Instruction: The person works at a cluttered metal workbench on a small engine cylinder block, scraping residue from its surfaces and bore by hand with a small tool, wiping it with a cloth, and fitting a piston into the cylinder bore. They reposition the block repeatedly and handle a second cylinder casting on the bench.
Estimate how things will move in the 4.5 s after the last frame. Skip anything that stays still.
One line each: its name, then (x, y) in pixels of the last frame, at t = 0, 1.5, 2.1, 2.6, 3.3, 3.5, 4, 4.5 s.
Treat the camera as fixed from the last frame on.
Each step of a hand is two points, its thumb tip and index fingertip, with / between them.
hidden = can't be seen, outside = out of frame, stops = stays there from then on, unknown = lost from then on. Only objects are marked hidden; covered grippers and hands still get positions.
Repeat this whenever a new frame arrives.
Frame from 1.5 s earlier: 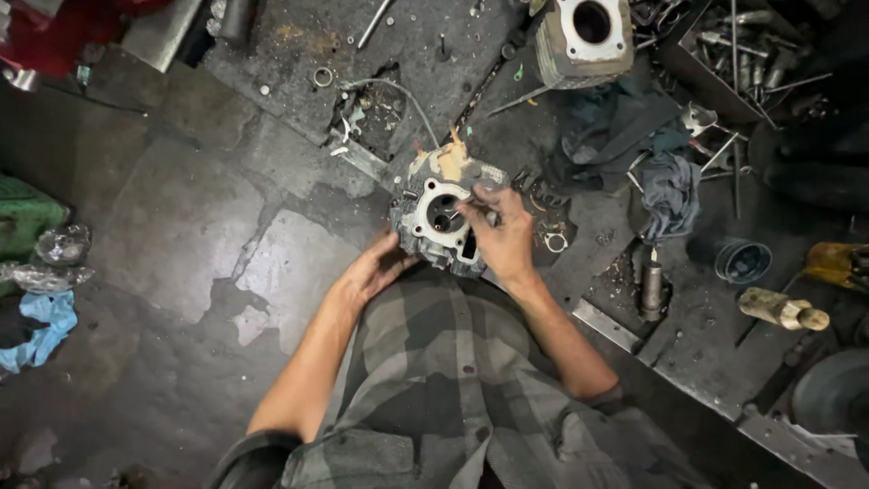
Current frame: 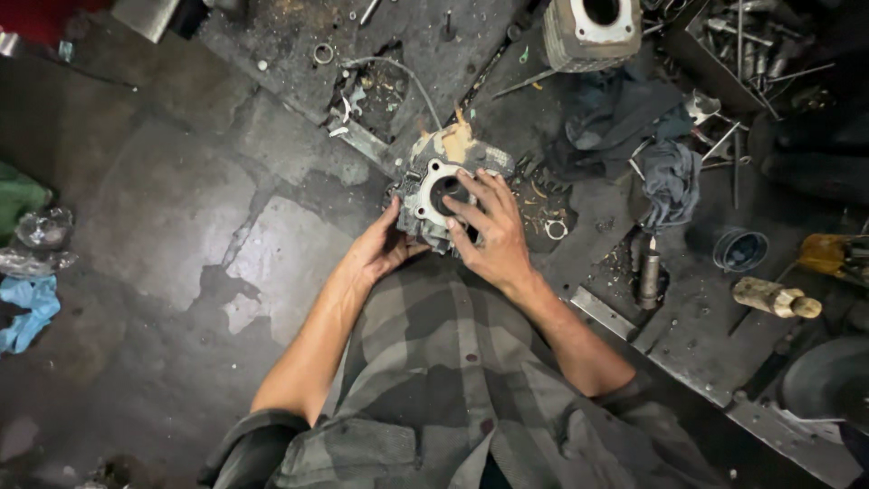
engine valve with dark head: (445, 201) (449, 192) (448, 191) hidden hidden hidden outside outside
shiny steel engine valve: hidden hidden hidden hidden hidden hidden (525, 65) (519, 173)
left hand: (395, 199)/(424, 201) (392, 197)/(417, 199) (393, 198)/(421, 200) (397, 194)/(421, 192) (401, 191)/(415, 190) (401, 191)/(408, 188) (382, 182)/(379, 163) (433, 164)/(410, 142)
right hand: (452, 221)/(447, 200) (449, 213)/(452, 193) (453, 214)/(454, 192) outside outside outside (522, 67)/(523, 60) (523, 196)/(517, 175)

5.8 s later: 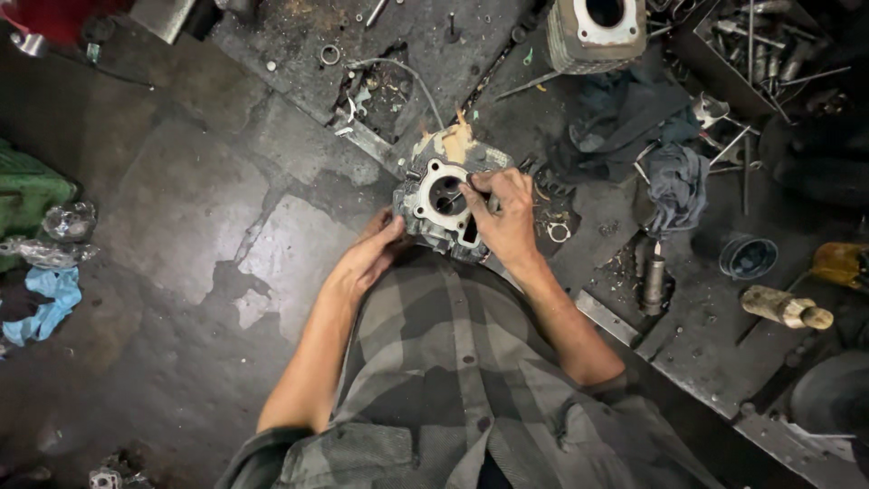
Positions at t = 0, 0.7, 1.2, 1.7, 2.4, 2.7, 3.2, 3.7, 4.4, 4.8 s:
shiny steel engine valve: (456, 194) (454, 196) (446, 204) (443, 206) (443, 206) (443, 206) (444, 206) (445, 207) (446, 202) (460, 123)
left hand: (399, 219)/(407, 206) (398, 212)/(424, 205) (399, 213)/(422, 201) (400, 214)/(420, 209) (401, 215)/(415, 199) (400, 213)/(419, 201) stops
right hand: (464, 190)/(476, 186) (458, 220)/(453, 194) (447, 225)/(448, 205) (448, 223)/(447, 207) (447, 220)/(451, 197) (446, 218)/(452, 198) (445, 216)/(452, 198) (448, 218)/(453, 198) (438, 213)/(446, 189) (842, 70)/outside

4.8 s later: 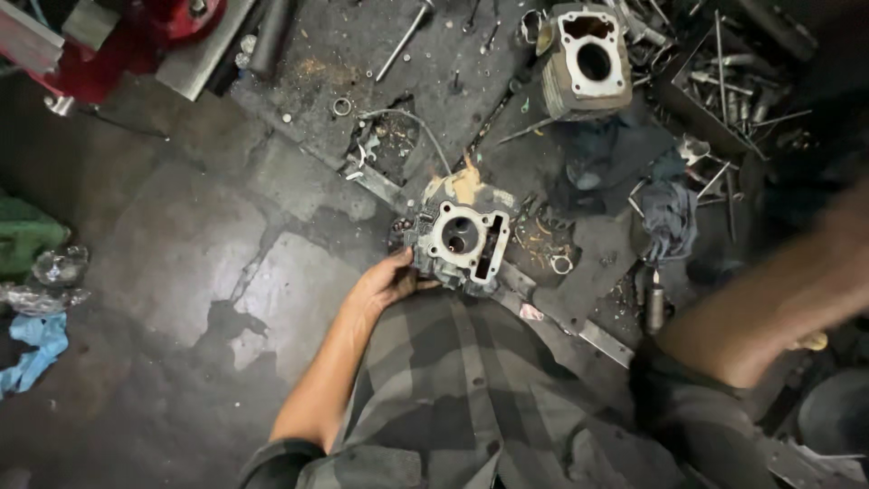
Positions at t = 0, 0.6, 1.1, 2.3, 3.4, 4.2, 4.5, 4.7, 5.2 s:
grey cylinder head with tan patch: (463, 234) (464, 231) (461, 230) (461, 221) (440, 213) (457, 173) (447, 173) (450, 194) (443, 231)
shiny steel engine valve: (467, 167) (479, 71) (495, 67) hidden (504, 66) stops
engine valve with tan head: hidden hidden hidden (453, 76) (513, 222) (533, 210) (500, 192) (511, 218) (535, 208)
left hand: (412, 245)/(432, 239) (413, 247)/(419, 236) (413, 250)/(408, 230) (410, 239)/(406, 228) (390, 184)/(391, 178) (437, 193)/(387, 150) (444, 229)/(400, 188) (425, 245)/(400, 205) (413, 278)/(392, 238)
right hand: (816, 129)/(848, 82) (483, 60)/(488, 52) (504, 61)/(505, 50) (458, 81)/(448, 68) (509, 242)/(503, 246) (521, 220)/(513, 202) (500, 202)/(490, 197) (508, 233)/(497, 226) (520, 225)/(525, 207)

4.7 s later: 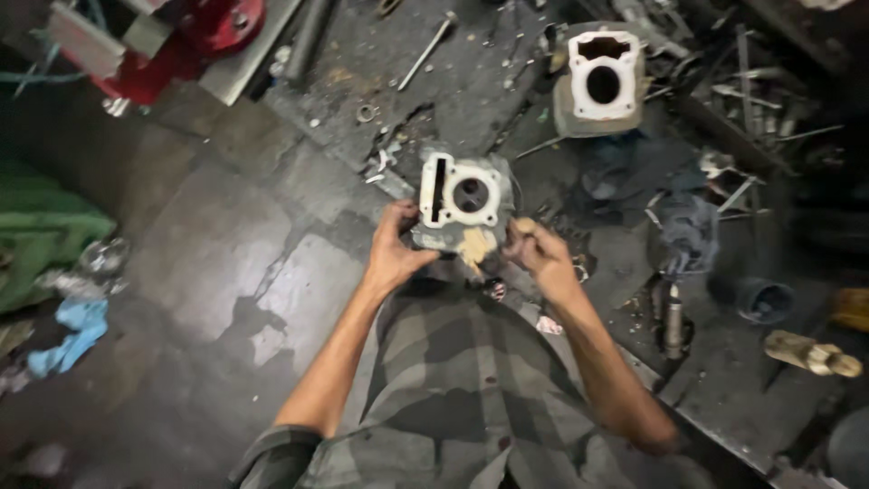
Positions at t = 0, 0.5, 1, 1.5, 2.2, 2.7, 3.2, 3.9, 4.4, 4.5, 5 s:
grey cylinder head with tan patch: (464, 201) (457, 237) (457, 241) (458, 238) stops
engine valve with tan head: (524, 227) (547, 217) (477, 235) (476, 229) (467, 242) stops
left hand: (437, 250)/(416, 210) (425, 282)/(407, 243) (392, 259)/(434, 245) (394, 255)/(437, 242) (396, 244)/(439, 243) stops
right hand: (521, 242)/(510, 234) (532, 233)/(537, 216) (482, 237)/(501, 220) (473, 239)/(485, 229) (472, 266)/(467, 241) (482, 257)/(479, 236) (477, 256)/(474, 236) stops

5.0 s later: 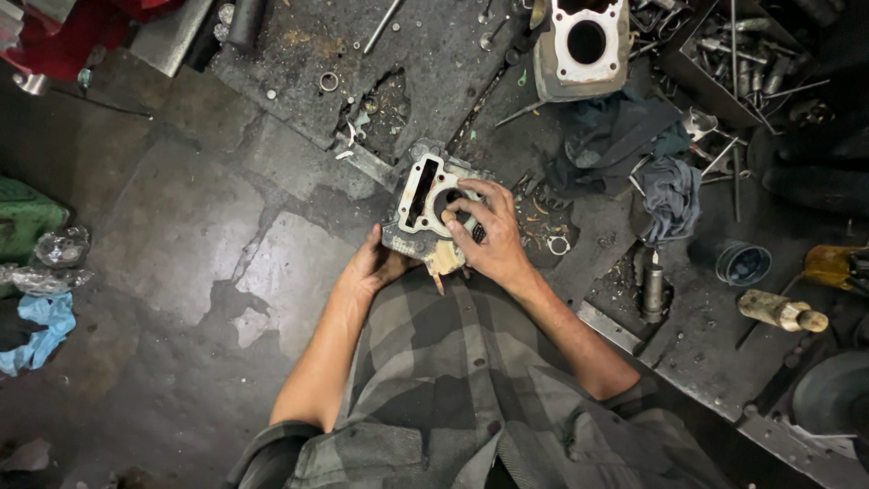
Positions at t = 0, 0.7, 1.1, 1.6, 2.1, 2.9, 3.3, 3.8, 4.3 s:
engine valve with tan head: (448, 215) (582, 163) (481, 203) (454, 207) (444, 214) stops
right hand: (451, 225)/(454, 209) (610, 166)/(619, 157) (502, 186)/(515, 180) (452, 216)/(457, 209) (455, 231)/(447, 213) (451, 232)/(448, 214) (448, 228)/(451, 209) stops

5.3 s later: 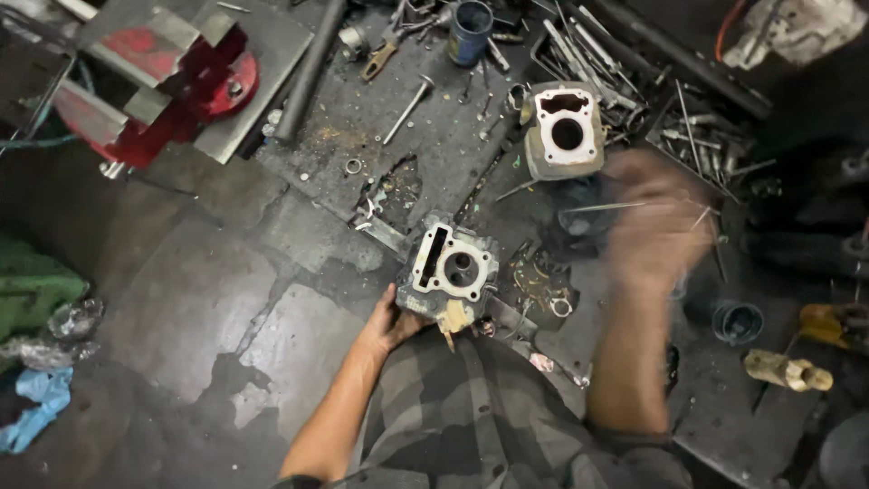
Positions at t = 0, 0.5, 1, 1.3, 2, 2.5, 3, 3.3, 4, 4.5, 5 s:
engine valve with tan head: (608, 206) (457, 112) (464, 118) (464, 118) (464, 118) (464, 118) (464, 118) (464, 118) (464, 118) (464, 118) hidden
shiny steel engine valve: (485, 107) (482, 105) (479, 104) (498, 95) (470, 275) (468, 275) (469, 267) (459, 279) stops
right hand: (606, 200)/(599, 189) (470, 117)/(468, 106) (470, 95)/(476, 85) (498, 86)/(493, 76) (480, 273)/(493, 262) (474, 272)/(486, 265) (477, 292)/(472, 268) (467, 300)/(462, 277) (471, 297)/(466, 275) (466, 299)/(463, 282) (463, 294)/(464, 275)

